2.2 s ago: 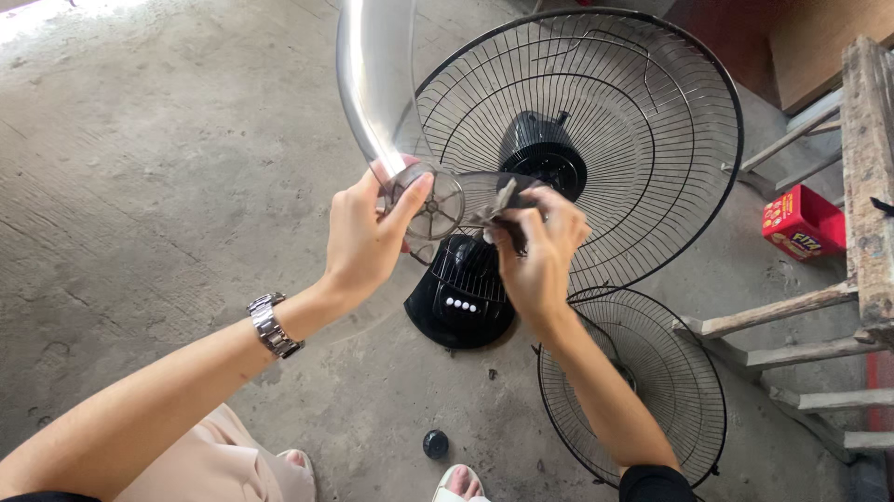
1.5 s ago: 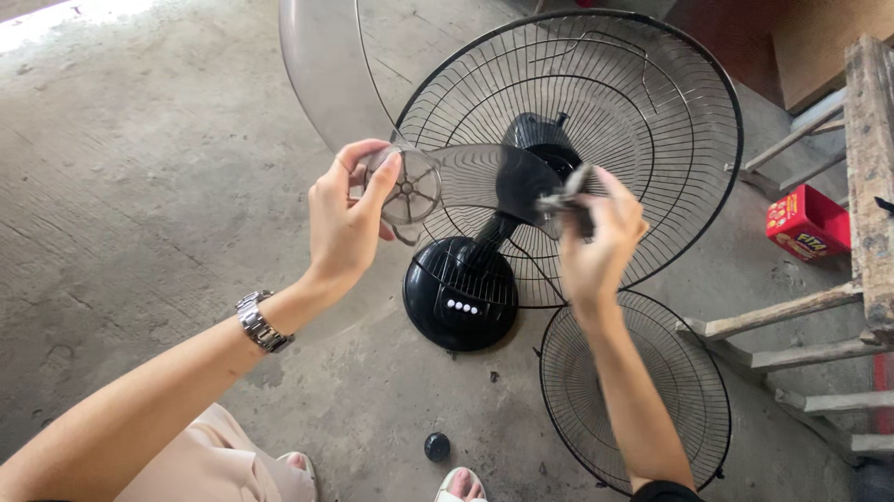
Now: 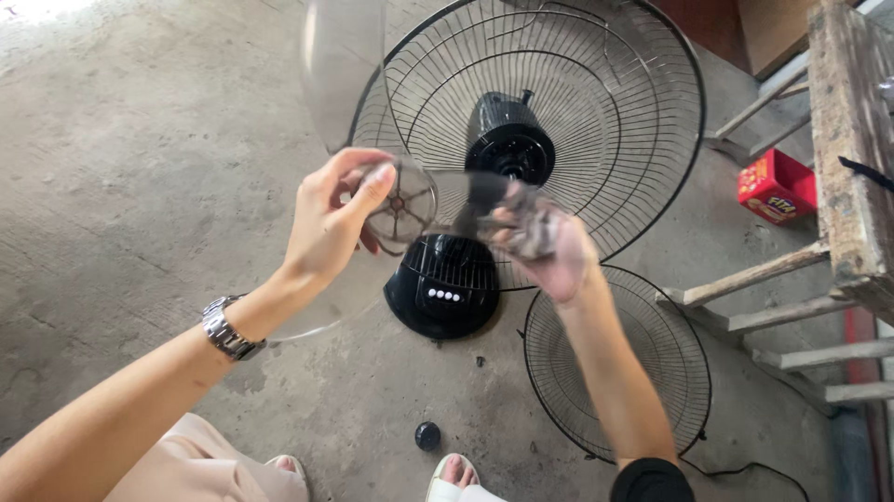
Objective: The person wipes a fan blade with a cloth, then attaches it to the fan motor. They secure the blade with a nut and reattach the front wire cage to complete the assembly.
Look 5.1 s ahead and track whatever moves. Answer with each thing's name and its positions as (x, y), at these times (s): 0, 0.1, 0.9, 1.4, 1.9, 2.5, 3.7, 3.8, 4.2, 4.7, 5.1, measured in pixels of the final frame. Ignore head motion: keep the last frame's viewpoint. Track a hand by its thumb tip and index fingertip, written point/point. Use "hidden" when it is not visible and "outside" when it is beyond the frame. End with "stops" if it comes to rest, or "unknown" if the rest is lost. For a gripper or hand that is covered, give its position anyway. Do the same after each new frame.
translucent gray fan blade: (398, 201) (396, 202) (397, 193) (408, 206) (337, 139) (333, 115) (401, 189) (406, 196) (406, 200) (414, 200) (428, 201)
crumpled gray cloth: (525, 223) (514, 222) (566, 214) (489, 197) (636, 167) (497, 187) (404, 199) (439, 217) (422, 192) (512, 233) (487, 203)
left hand: (387, 171)/(394, 163) (388, 172)/(393, 164) (391, 167)/(389, 155) (408, 186)/(400, 166) (322, 103)/(324, 97) (302, 96)/(301, 98) (409, 202)/(389, 168) (417, 204)/(395, 170) (387, 180)/(397, 185) (366, 172)/(389, 181) (380, 173)/(404, 187)
right hand: (535, 195)/(504, 190) (532, 182)/(491, 187) (517, 225)/(546, 242) (462, 206)/(471, 200) (622, 157)/(621, 166) (511, 196)/(504, 155) (443, 212)/(422, 193) (475, 214)/(453, 197) (417, 217)/(410, 176) (527, 235)/(525, 219) (450, 216)/(456, 190)

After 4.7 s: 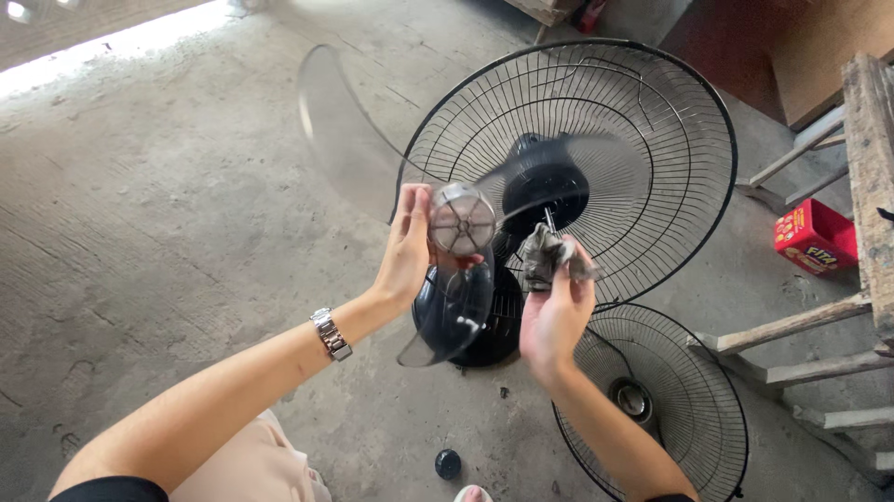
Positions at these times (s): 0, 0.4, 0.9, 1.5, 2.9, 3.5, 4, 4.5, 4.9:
translucent gray fan blade: (461, 220) (472, 223) (456, 245) (449, 256) (429, 266) (425, 271) (433, 270) (435, 274) (426, 274)
crumpled gray cloth: (548, 258) (528, 228) (473, 278) (514, 228) (445, 256) (438, 280) (469, 251) (463, 259) (456, 251)
left hand: (421, 193)/(440, 202) (431, 195)/(450, 209) (453, 205)/(484, 227) (434, 205)/(480, 229) (414, 216)/(442, 240) (433, 239)/(453, 245) (448, 247)/(453, 246) (439, 231)/(456, 244) (441, 235)/(440, 251)
right hand: (563, 261)/(561, 246) (493, 237)/(499, 215) (471, 288)/(470, 274) (510, 233)/(526, 212) (464, 252)/(443, 235) (458, 292)/(441, 282) (456, 280)/(452, 253) (478, 281)/(471, 259) (443, 280)/(443, 254)

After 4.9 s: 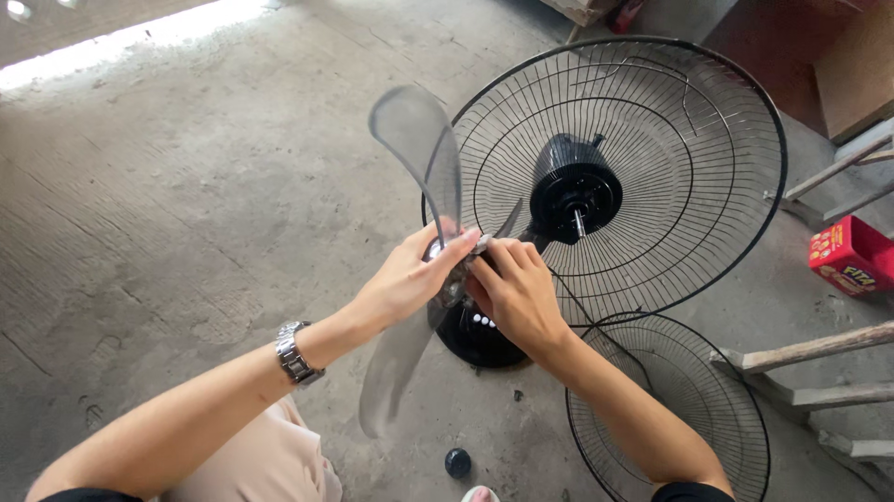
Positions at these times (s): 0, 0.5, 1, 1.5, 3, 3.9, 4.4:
translucent gray fan blade: (453, 273) (451, 276) (453, 286) (459, 279) (461, 277) (482, 297) (473, 300)
crumpled gray cloth: (482, 251) (530, 274) (478, 281) (485, 263) (557, 299) (489, 335) (478, 338)
left hand: (470, 235)/(467, 250) (456, 232)/(466, 246) (467, 253)/(470, 265) (485, 275)/(464, 273) (458, 243)/(481, 249) (487, 279)/(506, 273) (494, 294)/(492, 283)
right hand: (468, 280)/(469, 254) (528, 294)/(535, 284) (483, 300)/(475, 287) (467, 304)/(468, 281) (574, 281)/(543, 280) (492, 355)/(486, 332) (470, 356)/(461, 325)

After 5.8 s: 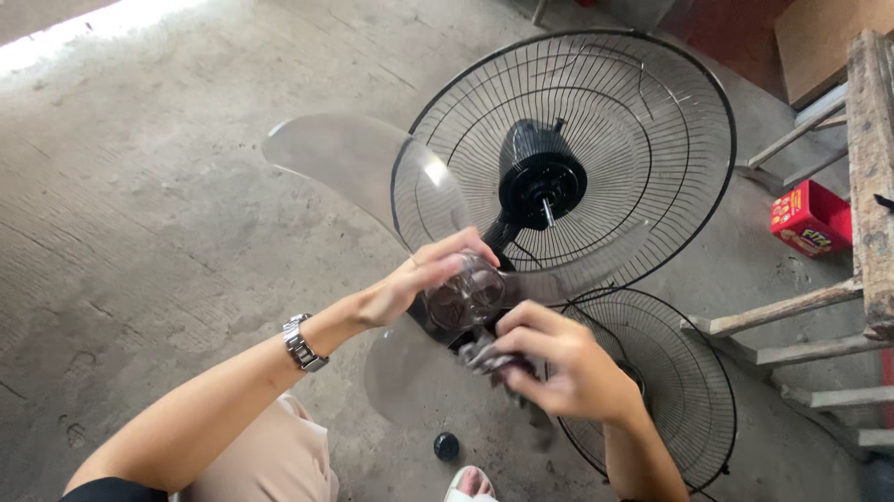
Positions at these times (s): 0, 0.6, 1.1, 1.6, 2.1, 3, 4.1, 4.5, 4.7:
translucent gray fan blade: (465, 290) (446, 270) (450, 262) (461, 298) (470, 313) (460, 302) (546, 316) (570, 264) (558, 227)
crumpled gray cloth: (496, 363) (439, 244) (453, 250) (438, 261) (466, 225) (515, 351) (489, 356) stops
left hand: (460, 260)/(493, 265) (438, 219)/(479, 242) (455, 221)/(472, 232) (476, 284)/(501, 250) (487, 324)/(505, 279) (461, 345)/(493, 291) (472, 328)/(499, 255) (508, 275)/(520, 228) (500, 258)/(503, 199)
right hand: (506, 377)/(498, 357) (462, 273)/(457, 249) (454, 271)/(457, 243) (473, 282)/(443, 262) (463, 242)/(463, 213) (510, 369)/(526, 335) (561, 346)/(561, 333) (557, 287)/(578, 271) (555, 254)/(577, 242)

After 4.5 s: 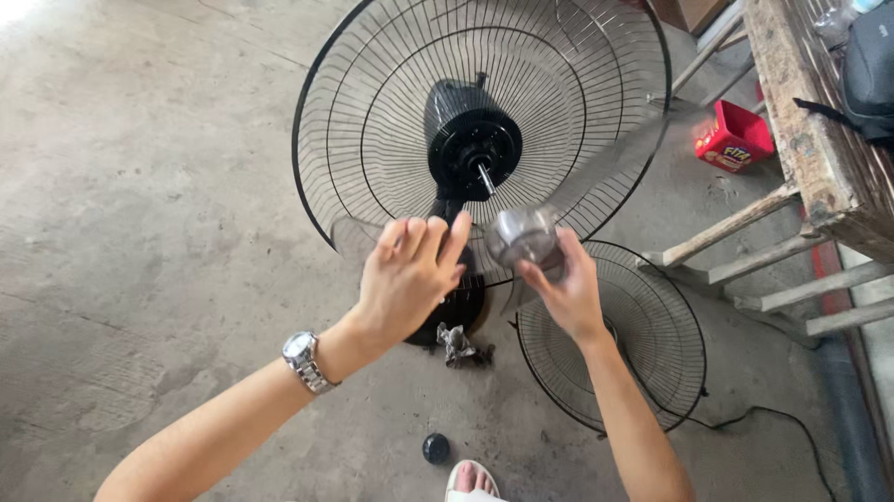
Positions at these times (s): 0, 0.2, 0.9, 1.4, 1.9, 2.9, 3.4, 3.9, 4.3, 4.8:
translucent gray fan blade: (521, 238) (501, 202) (486, 181) (480, 170) (482, 170) (478, 168) (478, 168) (478, 168) (478, 168) (482, 142)
round black blade nut: (436, 448) (436, 448) (436, 448) (436, 448) (436, 448) (436, 448) (440, 448) (436, 373) (480, 255) (492, 160)
left hand: (460, 264)/(463, 213) (448, 247)/(439, 184) (436, 231)/(422, 171) (436, 218)/(414, 161) unknown
right hand: (513, 265)/(530, 243) (503, 231)/(522, 213) (492, 206)/(509, 189) (487, 193)/(505, 174) (470, 205)/(510, 146) (458, 225)/(515, 164) (473, 307)/(497, 268) (450, 370)/(446, 348) (470, 268)/(488, 237) (478, 172)/(505, 143)

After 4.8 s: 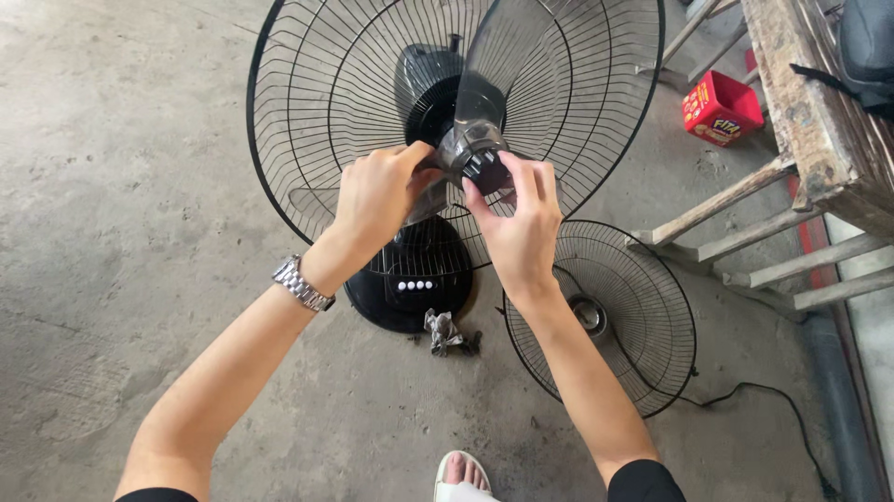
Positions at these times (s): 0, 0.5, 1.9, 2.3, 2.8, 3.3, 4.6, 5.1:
right hand: (470, 184)/(498, 153) (468, 186)/(496, 158) (460, 195)/(517, 143) (463, 190)/(520, 153) (474, 194)/(484, 159) (461, 189)/(505, 142) (477, 201)/(479, 164) (460, 191)/(498, 164)

